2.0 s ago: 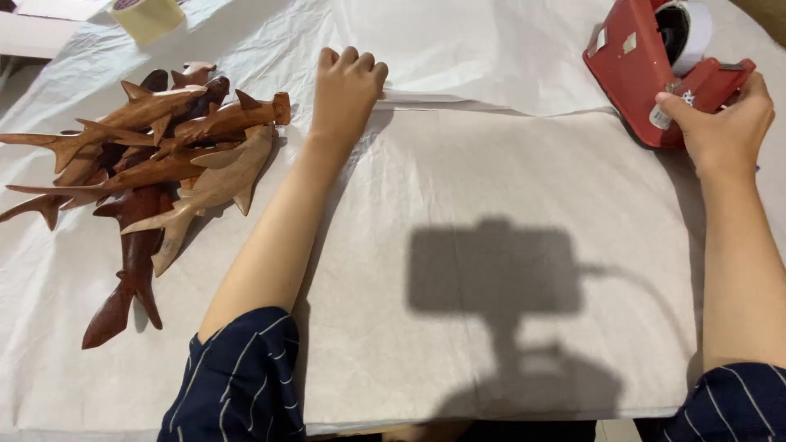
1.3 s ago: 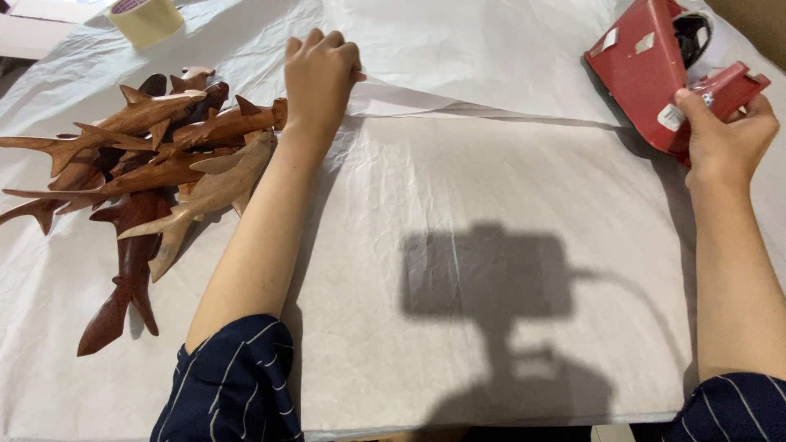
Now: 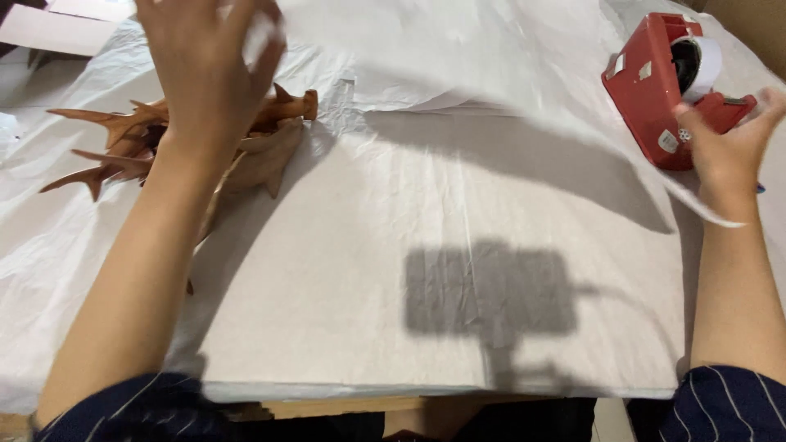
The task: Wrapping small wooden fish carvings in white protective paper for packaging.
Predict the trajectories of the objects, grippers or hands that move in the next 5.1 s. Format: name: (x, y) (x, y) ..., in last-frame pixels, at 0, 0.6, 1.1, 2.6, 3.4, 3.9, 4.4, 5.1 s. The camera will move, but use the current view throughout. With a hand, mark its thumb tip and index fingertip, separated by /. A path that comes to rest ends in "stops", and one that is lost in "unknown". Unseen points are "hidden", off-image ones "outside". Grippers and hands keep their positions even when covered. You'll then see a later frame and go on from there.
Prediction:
white wrapping paper sheet: hidden (482, 237) (470, 233) (480, 233) (480, 233) (480, 233) (480, 233) (454, 236)
light wooden hammerhead shark carving: (255, 165) (255, 165) (255, 165) (436, 190) (470, 201) (466, 210) (470, 215) (441, 244)
right hand: (689, 106)/(745, 100) (575, 252)/(565, 188) (562, 206)/(557, 153) (483, 186)/(478, 165) (528, 158)/(521, 164) (513, 190)/(517, 183) (520, 177)/(521, 169) (550, 304)/(557, 259)

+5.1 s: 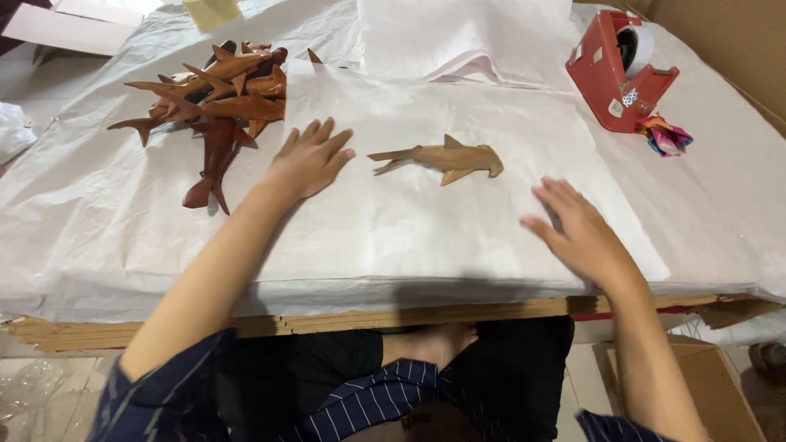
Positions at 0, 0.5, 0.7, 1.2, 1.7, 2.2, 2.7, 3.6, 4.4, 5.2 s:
white wrapping paper sheet: (448, 184) (436, 187) (438, 165) (440, 134) (438, 140) (447, 139) (441, 133) (445, 142) (447, 142) (449, 136)
left hand: (353, 151)/(349, 135) (354, 297)/(369, 239) (332, 246)/(333, 238) (327, 99)/(316, 101) (323, 105)/(317, 91) (438, 157)/(434, 141) (420, 155)/(419, 128) (416, 162)/(416, 139) (425, 167)/(427, 146) (426, 161)/(414, 135)
right hand: (526, 219)/(532, 190) (591, 278)/(556, 255) (604, 239)/(589, 234) (551, 118)/(570, 123) (535, 153)/(543, 147) (524, 129)/(526, 116) (471, 174)/(454, 140) (496, 160)/(473, 133) (462, 143)/(470, 154) (490, 159)/(498, 147)

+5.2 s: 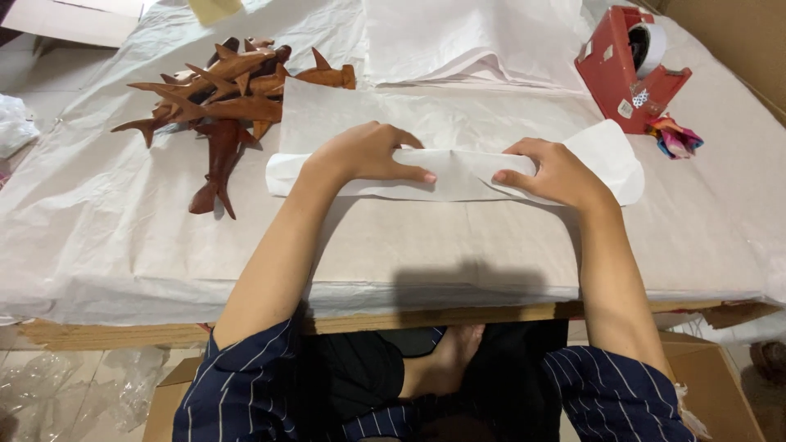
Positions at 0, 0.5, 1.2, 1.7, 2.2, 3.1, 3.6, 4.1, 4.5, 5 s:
white wrapping paper sheet: (452, 150) (461, 154) (467, 165) (469, 159) (467, 159) (467, 171) stops
left hand: (429, 180)/(417, 151) (451, 188)/(447, 159) (465, 195)/(450, 178) (462, 179)/(414, 180) (461, 184)/(437, 185) (462, 188)/(426, 184) (460, 188)/(424, 183) (460, 192)/(443, 169) stops
right hand: (493, 176)/(501, 162) (510, 122)/(503, 138) (508, 115)/(516, 102) (534, 134)/(547, 131) (520, 214)/(523, 179) (648, 153)/(644, 122) (640, 167)/(632, 156) (640, 164)/(638, 156) (644, 160)/(643, 167) (522, 191)/(513, 156)

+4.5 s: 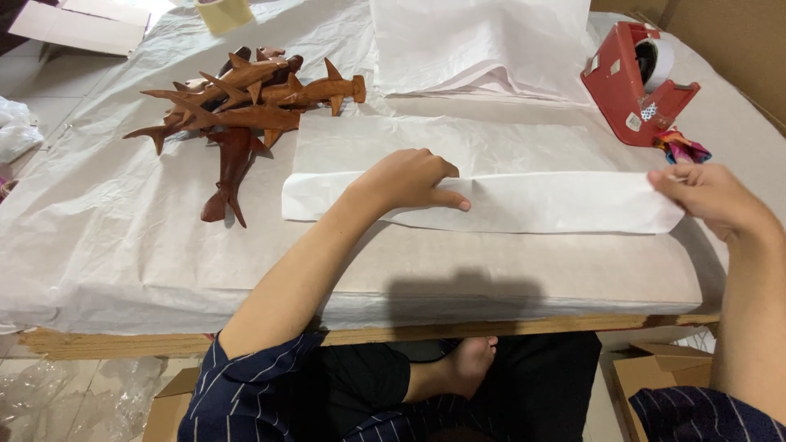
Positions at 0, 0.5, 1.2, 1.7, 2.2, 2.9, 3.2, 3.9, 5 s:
left hand: (469, 208)/(452, 179) (469, 209)/(453, 178) (446, 202)/(420, 166) (345, 169)/(313, 176) (276, 183)/(307, 134) (310, 191)/(325, 185) (316, 191)/(322, 188) (435, 160)/(433, 150) (490, 193)/(451, 202)
right hand: (654, 175)/(653, 182) (536, 206)/(525, 170) (577, 198)/(630, 187) (591, 210)/(639, 196) (591, 210)/(632, 203) (590, 211)/(636, 201) (588, 212)/(634, 197) (588, 213)/(626, 201) (512, 137)/(514, 137)

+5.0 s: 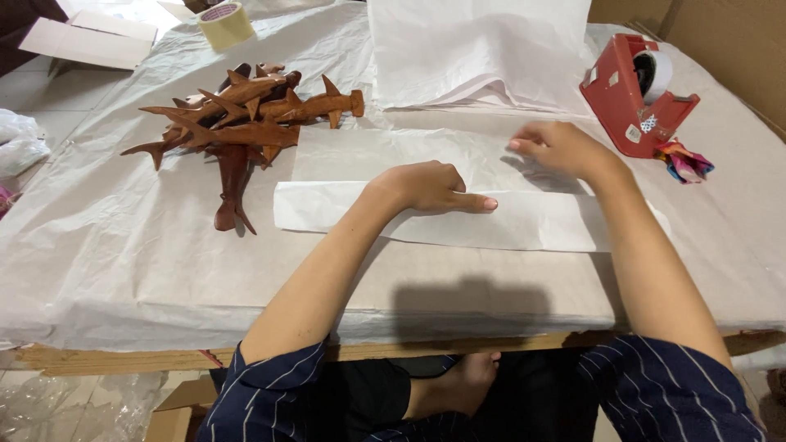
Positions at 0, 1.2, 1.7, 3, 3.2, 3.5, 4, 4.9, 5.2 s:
left hand: (489, 206)/(451, 215) (475, 208)/(454, 198) (470, 199)/(456, 198) (267, 216)/(279, 224) (235, 218)/(254, 229) (286, 225)/(237, 176) (285, 235)/(236, 165) (484, 204)/(482, 197) (488, 206)/(482, 193)
right hand: (512, 149)/(514, 148) (539, 202)/(531, 177) (483, 174)/(473, 168) (491, 244)/(468, 225) (490, 245)/(468, 225) (487, 246)/(466, 227) (495, 246)/(476, 239) (494, 257)/(486, 253) (615, 172)/(604, 160)

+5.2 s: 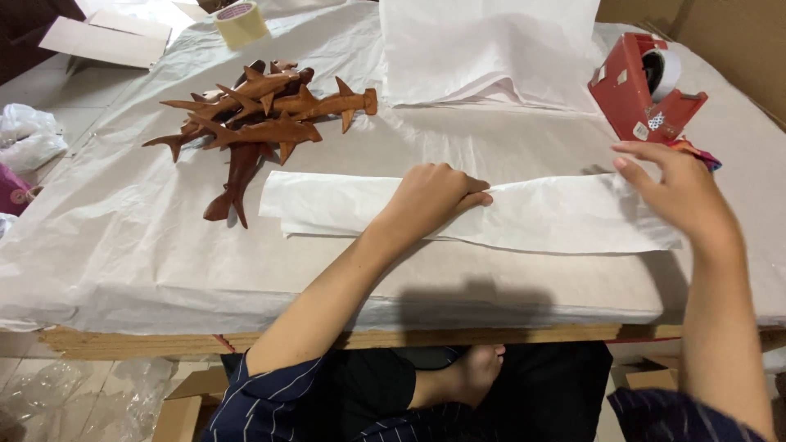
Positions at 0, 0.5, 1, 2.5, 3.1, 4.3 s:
white wrapping paper sheet: (476, 214) (475, 217) (472, 219) (464, 213) (461, 213) (491, 236)
left hand: (491, 199)/(485, 188) (487, 199)/(468, 203) (484, 201)/(460, 204) (384, 237)/(375, 179) (392, 235)/(384, 223) (476, 266)/(485, 253)
right hand: (616, 167)/(606, 156) (619, 180)/(624, 183) (651, 197)/(653, 191) (475, 232)/(475, 189) (474, 231)/(481, 202) (572, 399)/(577, 328)

